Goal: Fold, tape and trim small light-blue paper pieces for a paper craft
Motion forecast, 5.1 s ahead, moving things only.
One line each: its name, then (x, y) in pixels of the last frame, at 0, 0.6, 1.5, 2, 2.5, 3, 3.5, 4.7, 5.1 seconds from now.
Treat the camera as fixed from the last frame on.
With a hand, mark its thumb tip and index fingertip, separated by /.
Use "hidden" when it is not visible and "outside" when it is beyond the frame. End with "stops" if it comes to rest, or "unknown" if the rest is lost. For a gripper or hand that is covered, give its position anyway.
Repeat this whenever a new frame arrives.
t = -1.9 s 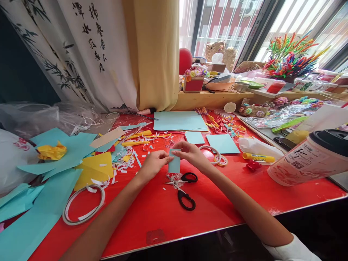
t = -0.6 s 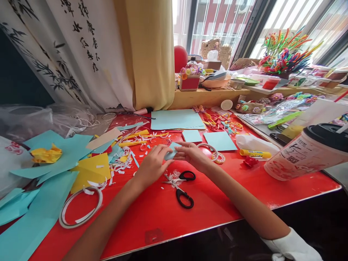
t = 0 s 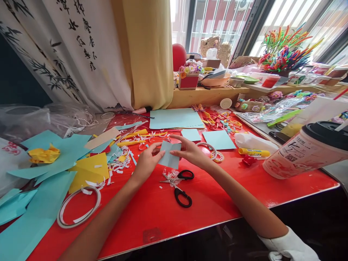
small light-blue paper piece: (170, 156) (171, 158) (171, 163) (171, 166) (171, 167) (171, 166) (172, 163) (170, 164) (168, 164)
left hand: (165, 150)/(164, 144) (168, 149)/(171, 147) (169, 152)/(170, 158) (172, 155)/(171, 161) (171, 156)/(170, 161) (171, 157)/(170, 162) (171, 156)/(172, 159) (169, 152)/(169, 157) (167, 151)/(168, 157)
right hand: (172, 151)/(169, 136) (174, 146)/(172, 151) (173, 147)/(172, 152) (172, 150)/(174, 156) (171, 152)/(172, 157) (171, 152)/(173, 156) (173, 145)/(175, 153) (169, 156)/(169, 158) (170, 155)/(166, 161)

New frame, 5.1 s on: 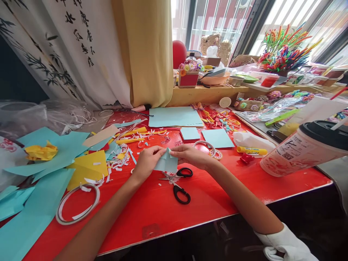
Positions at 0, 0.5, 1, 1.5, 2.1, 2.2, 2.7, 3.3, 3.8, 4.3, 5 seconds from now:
small light-blue paper piece: (167, 162) (168, 161) (168, 160) (169, 160) (169, 160) (169, 160) (167, 167) (167, 158) (174, 151) (174, 157) (174, 157)
left hand: (166, 148)/(167, 154) (169, 151)/(169, 155) (167, 151)/(168, 154) (168, 151)/(167, 155) (168, 151)/(167, 155) (168, 151)/(168, 155) (169, 150)/(168, 157) (165, 147)/(164, 149) (167, 147)/(166, 145) (166, 151)/(169, 147) (168, 150)/(168, 154)
right hand: (169, 152)/(166, 158) (169, 154)/(165, 155) (169, 154)/(171, 160) (170, 154)/(171, 159) (169, 155)/(171, 160) (169, 155)/(171, 160) (168, 163)/(173, 166) (171, 153)/(172, 156) (172, 150)/(169, 149) (172, 150)/(168, 153) (171, 153)/(170, 155)

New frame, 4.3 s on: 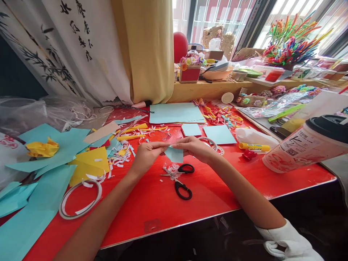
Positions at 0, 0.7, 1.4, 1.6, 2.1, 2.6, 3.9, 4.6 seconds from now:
small light-blue paper piece: (175, 154) (175, 153) (175, 155) (175, 154) (175, 158) (174, 158) (164, 157) (166, 145)
left hand: (167, 147)/(170, 144) (169, 147)/(169, 150) (170, 149)/(169, 154) (170, 148)/(168, 154) (170, 150)/(169, 154) (170, 148)/(167, 152) (163, 142)/(162, 137) (165, 143)/(163, 140)
right hand: (174, 146)/(169, 149) (172, 150)/(171, 151) (173, 147)/(173, 153) (171, 150)/(174, 154) (173, 151)/(174, 155) (172, 153)/(174, 156) (169, 157)/(166, 159) (170, 149)/(168, 139)

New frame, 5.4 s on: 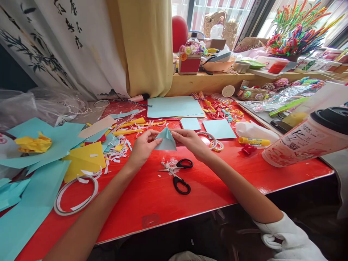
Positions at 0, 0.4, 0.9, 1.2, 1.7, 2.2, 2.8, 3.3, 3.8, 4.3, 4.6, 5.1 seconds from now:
small light-blue paper piece: (166, 140) (167, 143) (166, 142) (165, 143) (166, 144) (164, 144) (164, 144) (164, 145) (165, 145) (168, 151) stops
left hand: (164, 138)/(162, 135) (167, 141)/(165, 138) (167, 139)/(165, 135) (168, 141)/(167, 138) (167, 139)/(169, 134) (167, 139)/(169, 135) (166, 139)/(167, 136) (167, 140)/(168, 136) (169, 141)/(170, 138) (170, 146)/(172, 146) (171, 146)/(171, 147) (173, 146)/(169, 147)
right hand: (172, 133)/(163, 134) (169, 138)/(169, 142) (170, 138)/(174, 144) (169, 138)/(170, 138) (170, 140)/(170, 141) (172, 137)/(165, 136) (175, 135)/(171, 140) (173, 135)/(171, 140) (174, 136)/(174, 142) (173, 138)/(171, 143) (171, 140)/(170, 143) (170, 143)/(170, 145)

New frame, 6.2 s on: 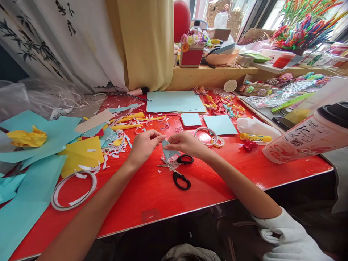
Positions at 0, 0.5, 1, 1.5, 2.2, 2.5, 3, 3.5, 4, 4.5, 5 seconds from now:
small light-blue paper piece: (169, 150) (168, 148) (167, 140) (167, 139) (171, 134) (169, 131) (168, 131) (167, 133) (166, 135) (165, 137) (167, 133)
left hand: (166, 136)/(163, 140) (167, 135)/(163, 141) (170, 138)/(165, 145) (170, 138)/(164, 143) (165, 142)/(173, 136) (166, 139)/(169, 138) (166, 135)/(164, 138) (165, 137)/(160, 134) (165, 133)/(163, 141) (166, 131)/(164, 139) (168, 136)/(167, 141)
right hand: (165, 147)/(174, 150) (163, 148)/(174, 150) (164, 145)/(168, 147) (167, 140)/(167, 144) (173, 134)/(171, 137) (172, 140)/(166, 135) (170, 140)/(167, 137) (170, 140)/(166, 139) (166, 144)/(163, 131) stops

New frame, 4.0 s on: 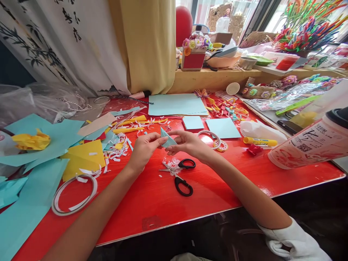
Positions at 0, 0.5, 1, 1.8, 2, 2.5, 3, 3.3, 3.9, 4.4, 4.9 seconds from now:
small light-blue paper piece: (167, 139) (167, 141) (168, 137) (169, 145) (170, 152) (168, 145) (169, 145) (170, 143) (169, 146) stops
left hand: (166, 138)/(165, 145) (167, 136)/(166, 143) (170, 140)/(169, 145) (168, 140)/(170, 137) (170, 141)/(170, 143) (167, 137)/(168, 131) (169, 140)/(171, 136) (168, 139)/(170, 136) (170, 140)/(170, 138) (168, 139)/(169, 137) (169, 140)/(168, 143)
right hand: (168, 148)/(164, 135) (168, 149)/(164, 135) (169, 147)/(166, 134) (170, 143)/(173, 144) (169, 149)/(172, 151) (170, 140)/(169, 144) (172, 137)/(170, 141) (172, 137)/(170, 140) (171, 137)/(169, 144) (170, 139)/(169, 144) (169, 143)/(170, 148)

